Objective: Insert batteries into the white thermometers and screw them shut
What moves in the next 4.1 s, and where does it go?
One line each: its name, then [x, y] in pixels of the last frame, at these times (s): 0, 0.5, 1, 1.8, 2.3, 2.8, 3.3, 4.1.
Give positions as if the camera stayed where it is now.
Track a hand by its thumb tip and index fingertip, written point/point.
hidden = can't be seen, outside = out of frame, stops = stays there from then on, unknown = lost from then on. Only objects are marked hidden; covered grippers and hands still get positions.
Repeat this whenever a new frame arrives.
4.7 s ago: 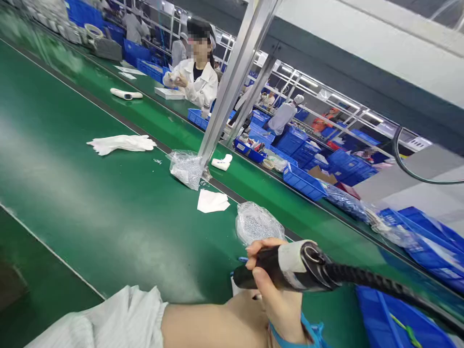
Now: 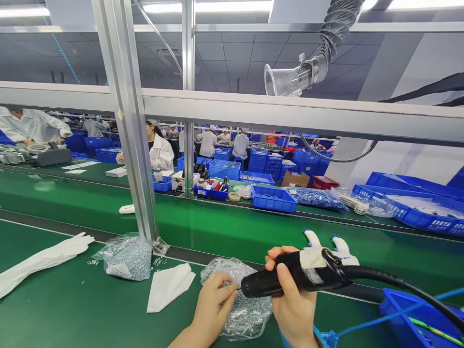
black electric screwdriver: [294, 274] [298, 275] [298, 275] [298, 275] [294, 279] [285, 341] [262, 343] [254, 339]
left hand: [233, 288]/[241, 287] [234, 288]/[241, 288] [235, 288]/[242, 288] [236, 289]/[242, 287] [238, 301]/[238, 289] unknown
right hand: [280, 262]/[282, 254] [282, 263]/[283, 254] [282, 262]/[283, 253] [283, 263]/[283, 254] [280, 267]/[282, 256] outside/[289, 284] [245, 347]/[264, 294] [234, 342]/[252, 294]

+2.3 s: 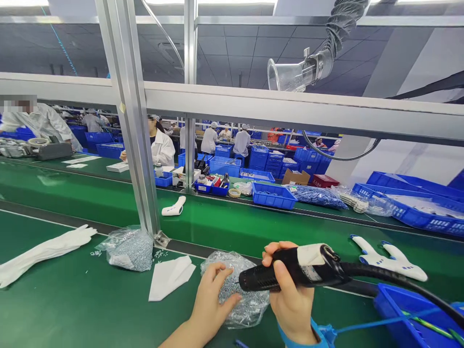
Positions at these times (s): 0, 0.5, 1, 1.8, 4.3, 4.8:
black electric screwdriver: [291, 269] [281, 324] [259, 326] [252, 322] hidden hidden
right hand: [278, 258]/[281, 248] [266, 330]/[286, 273] [242, 329]/[262, 282] [232, 325]/[250, 282] unknown

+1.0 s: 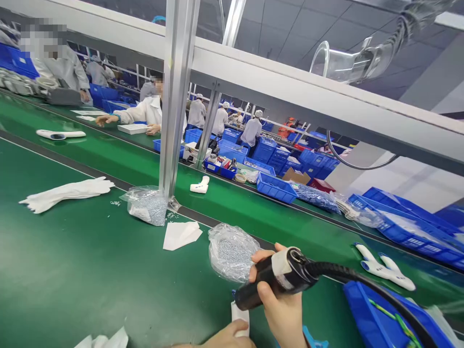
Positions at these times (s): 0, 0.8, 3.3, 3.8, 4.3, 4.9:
black electric screwdriver: [274, 276] [267, 274] hidden hidden hidden [367, 290]
white thermometer: hidden [242, 320] hidden hidden hidden [264, 323]
right hand: [263, 276]/[277, 249] [251, 273]/[266, 248] unknown

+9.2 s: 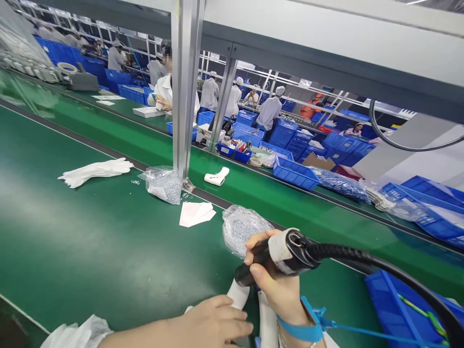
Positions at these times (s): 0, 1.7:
black electric screwdriver: [274, 257] [281, 269]
right hand: [254, 264]/[268, 237] [260, 285]/[260, 252]

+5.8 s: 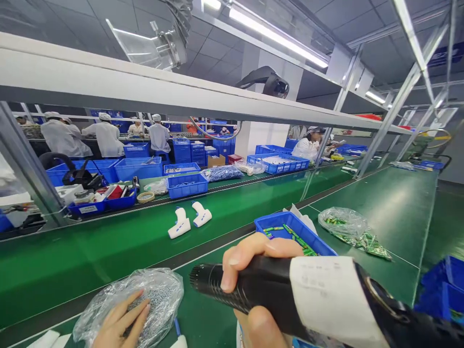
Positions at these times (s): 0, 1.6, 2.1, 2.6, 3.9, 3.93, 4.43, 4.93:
black electric screwdriver: [297, 295] hidden hidden [141, 329] [136, 325] [136, 326] [141, 303] [132, 303]
white thermometer: [180, 341] [180, 341] [180, 341] hidden outside outside outside outside

